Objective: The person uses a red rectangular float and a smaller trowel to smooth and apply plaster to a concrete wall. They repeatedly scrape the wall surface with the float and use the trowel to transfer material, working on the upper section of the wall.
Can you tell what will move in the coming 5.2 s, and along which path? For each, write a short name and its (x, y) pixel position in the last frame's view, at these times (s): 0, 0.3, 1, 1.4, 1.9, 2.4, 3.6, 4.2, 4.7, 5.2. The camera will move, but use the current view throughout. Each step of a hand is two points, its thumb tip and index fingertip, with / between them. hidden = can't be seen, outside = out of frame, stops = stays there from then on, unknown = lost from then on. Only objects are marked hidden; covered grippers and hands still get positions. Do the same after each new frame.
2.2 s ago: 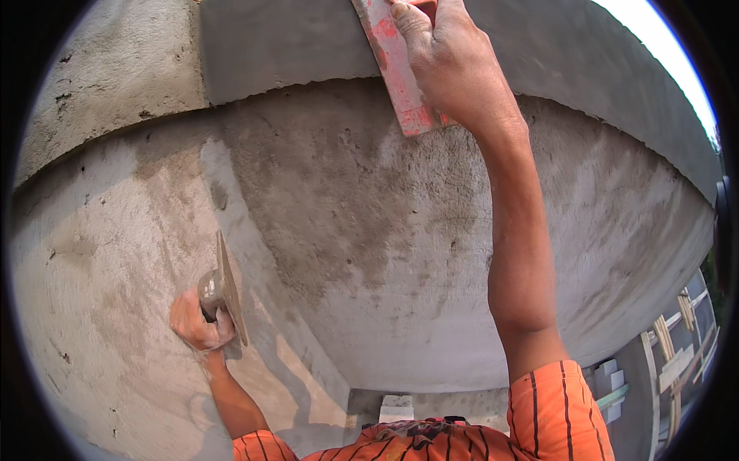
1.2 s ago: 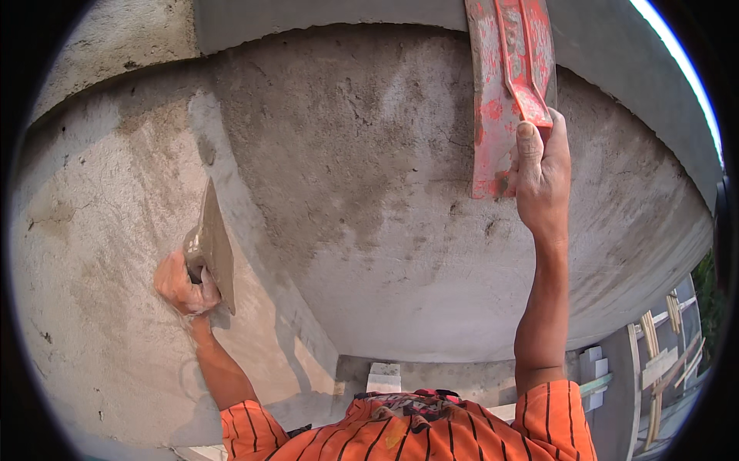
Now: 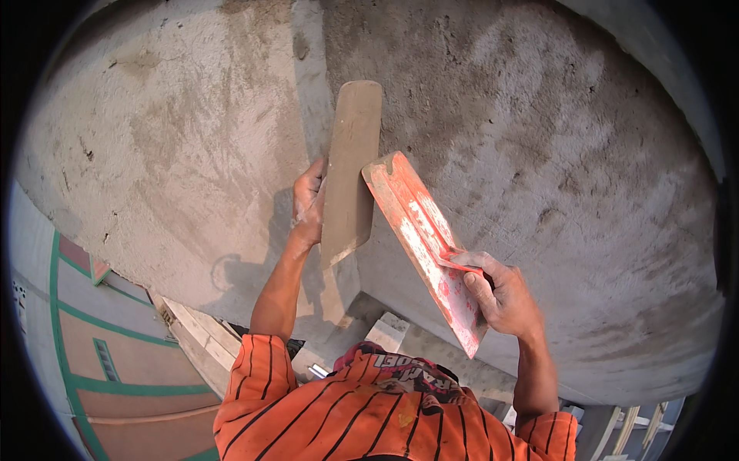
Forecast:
red rectangular float: (427, 245) (437, 279) (506, 202) (619, 59) outside outside outside outside outside outside
plaster-covered gray trowel: (352, 171) (349, 157) (229, 142) (243, 167) (265, 198) (275, 200) (269, 216) (285, 196) (281, 195) (256, 204)
left hand: (334, 176)/(344, 158) (336, 163)/(342, 148) (230, 167)/(232, 146) (231, 178)/(218, 157) (244, 195)/(221, 165) (248, 194)/(223, 165) (238, 197)/(222, 176) (241, 188)/(221, 165) (243, 191)/(226, 166) (235, 190)/(218, 168)
right hand: (467, 278)/(454, 261) (474, 292)/(461, 279) (543, 238)/(524, 225) (659, 130)/(650, 93) unknown

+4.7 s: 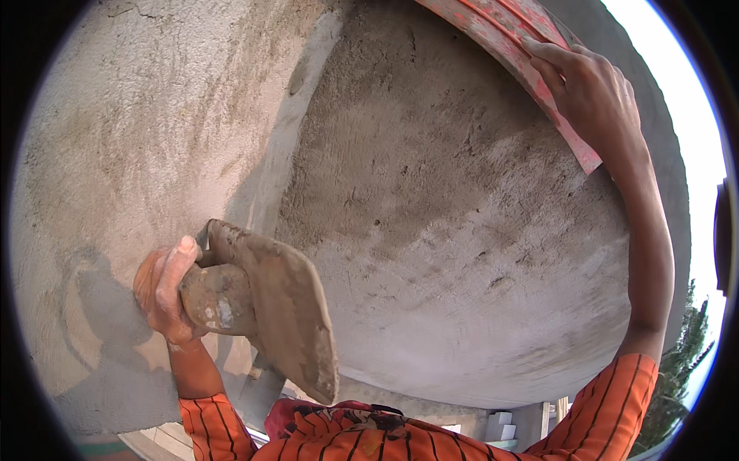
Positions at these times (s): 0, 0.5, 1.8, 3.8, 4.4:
red rectangular float: (525, 52) (515, 48) (542, 38) (435, 336) (478, 308)
plaster-covered gray trowel: (275, 305) (236, 316) (250, 320) (279, 231) (400, 313)
left hand: (212, 296)/(179, 252) (198, 293)/(165, 254) (205, 301)/(174, 261) (266, 251)/(275, 232) (405, 309)/(385, 292)
right hand: (550, 73)/(546, 56) (539, 62)/(531, 47) (539, 37)/(533, 23) (453, 358)/(450, 343) (478, 351)/(477, 338)

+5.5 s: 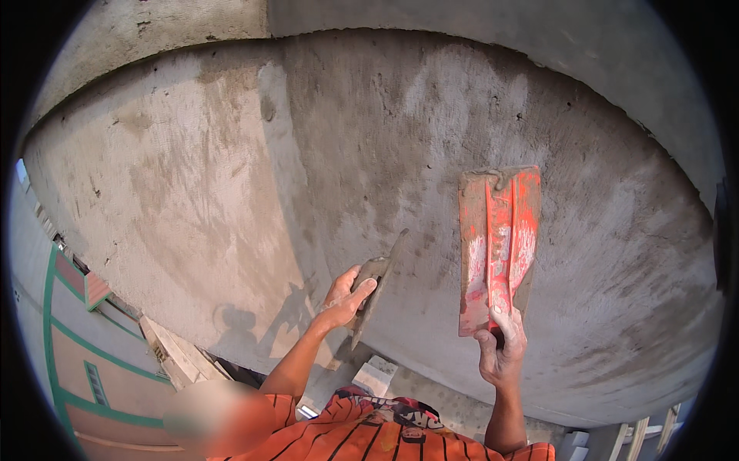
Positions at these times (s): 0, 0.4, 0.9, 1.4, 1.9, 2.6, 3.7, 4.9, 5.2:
red rectangular float: (498, 248) (614, 182) (417, 224) (364, 303) (345, 311) (419, 289) (466, 270) (400, 289) (391, 306)
plaster-covered gray trowel: (376, 288) (324, 378) (344, 327) (357, 334) (347, 339) (377, 318) (376, 315) (341, 313) (345, 300)
left hand: (373, 284)/(362, 270) (328, 382)/(322, 368) (342, 338)/(341, 328) (369, 328)/(375, 323) (360, 323)/(363, 322) (388, 333)/(376, 320) (358, 307)/(375, 287) (323, 305)/(344, 292) (309, 298)/(332, 290)
right hand: (481, 332)/(492, 308) (578, 249)/(587, 224) (401, 295)/(410, 277) (372, 340)/(371, 320) (377, 367)/(379, 351) (408, 330)/(417, 316) (470, 321)/(481, 305) (423, 340)/(441, 317) (413, 357)/(429, 332)

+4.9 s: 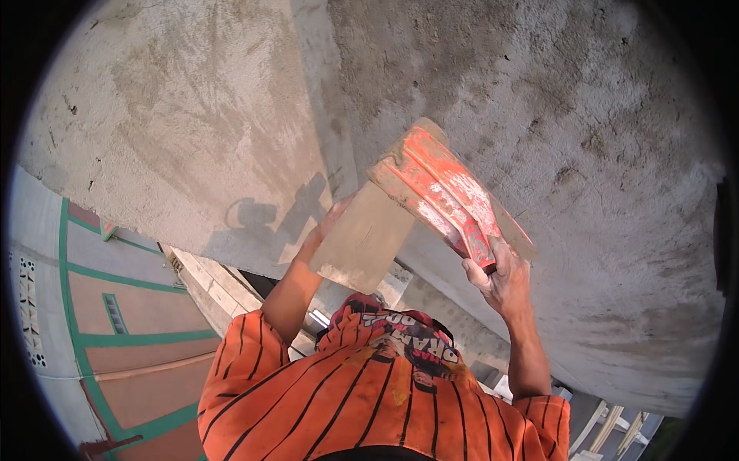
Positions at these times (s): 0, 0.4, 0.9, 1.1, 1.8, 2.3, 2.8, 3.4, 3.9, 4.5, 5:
red rectangular float: (448, 198) (434, 217) (463, 231) (464, 242) (446, 234) (445, 233) (452, 232) (450, 239) (445, 241) (445, 241) (459, 244)
plaster-covered gray trowel: (375, 219) (378, 203) outside outside outside outside outside outside outside outside outside
left hand: (356, 208)/(380, 194) (336, 199)/(363, 191) outside outside unknown
right hand: (466, 263)/(489, 239) (452, 281)/(472, 254) (467, 282)/(480, 265) (466, 285)/(475, 275) (455, 272)/(463, 262) (452, 271)/(460, 263) (455, 267)/(463, 263) (453, 270)/(461, 266) (454, 273)/(462, 269) (452, 274)/(458, 270) (460, 274)/(469, 270)

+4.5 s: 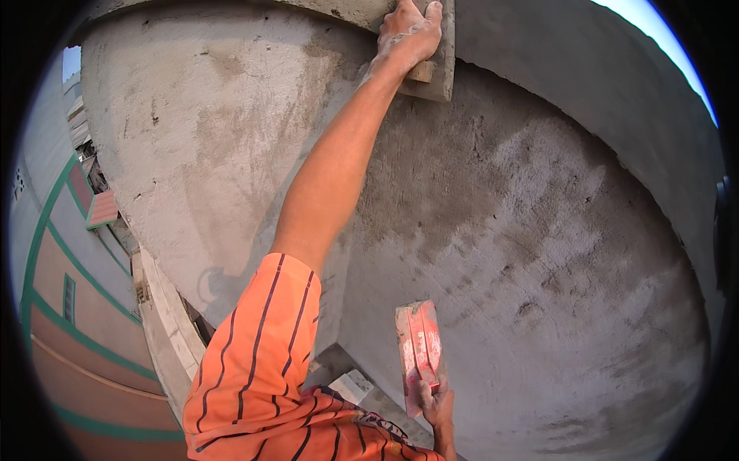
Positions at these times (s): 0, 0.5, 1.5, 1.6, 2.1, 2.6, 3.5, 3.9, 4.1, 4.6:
red rectangular float: (420, 355) (432, 359) (541, 78) (501, 60) (507, 53) (497, 48) (504, 51) (501, 50) (498, 38) (494, 36)
plaster-covered gray trowel: (432, 40) (423, 43) (249, 204) (242, 211) (235, 258) (235, 256) stops
left hand: (441, 10)/(407, 1) (429, 17)/(398, 2) (237, 221)/(224, 187) (230, 229)/(223, 198) (224, 242)/(243, 236) (217, 242)/(239, 240) (217, 241)/(239, 241) (219, 240)/(241, 240) (214, 244)/(239, 240) (224, 238)/(242, 237)
right hand: (421, 382)/(427, 380) (429, 384)/(436, 382) (576, 103)/(570, 86) (532, 76)/(529, 65) (526, 62)/(526, 53) (516, 47)/(520, 39) (524, 54)/(527, 46) (516, 49)/(520, 45) (517, 41)/(525, 40) (509, 40)/(517, 37)

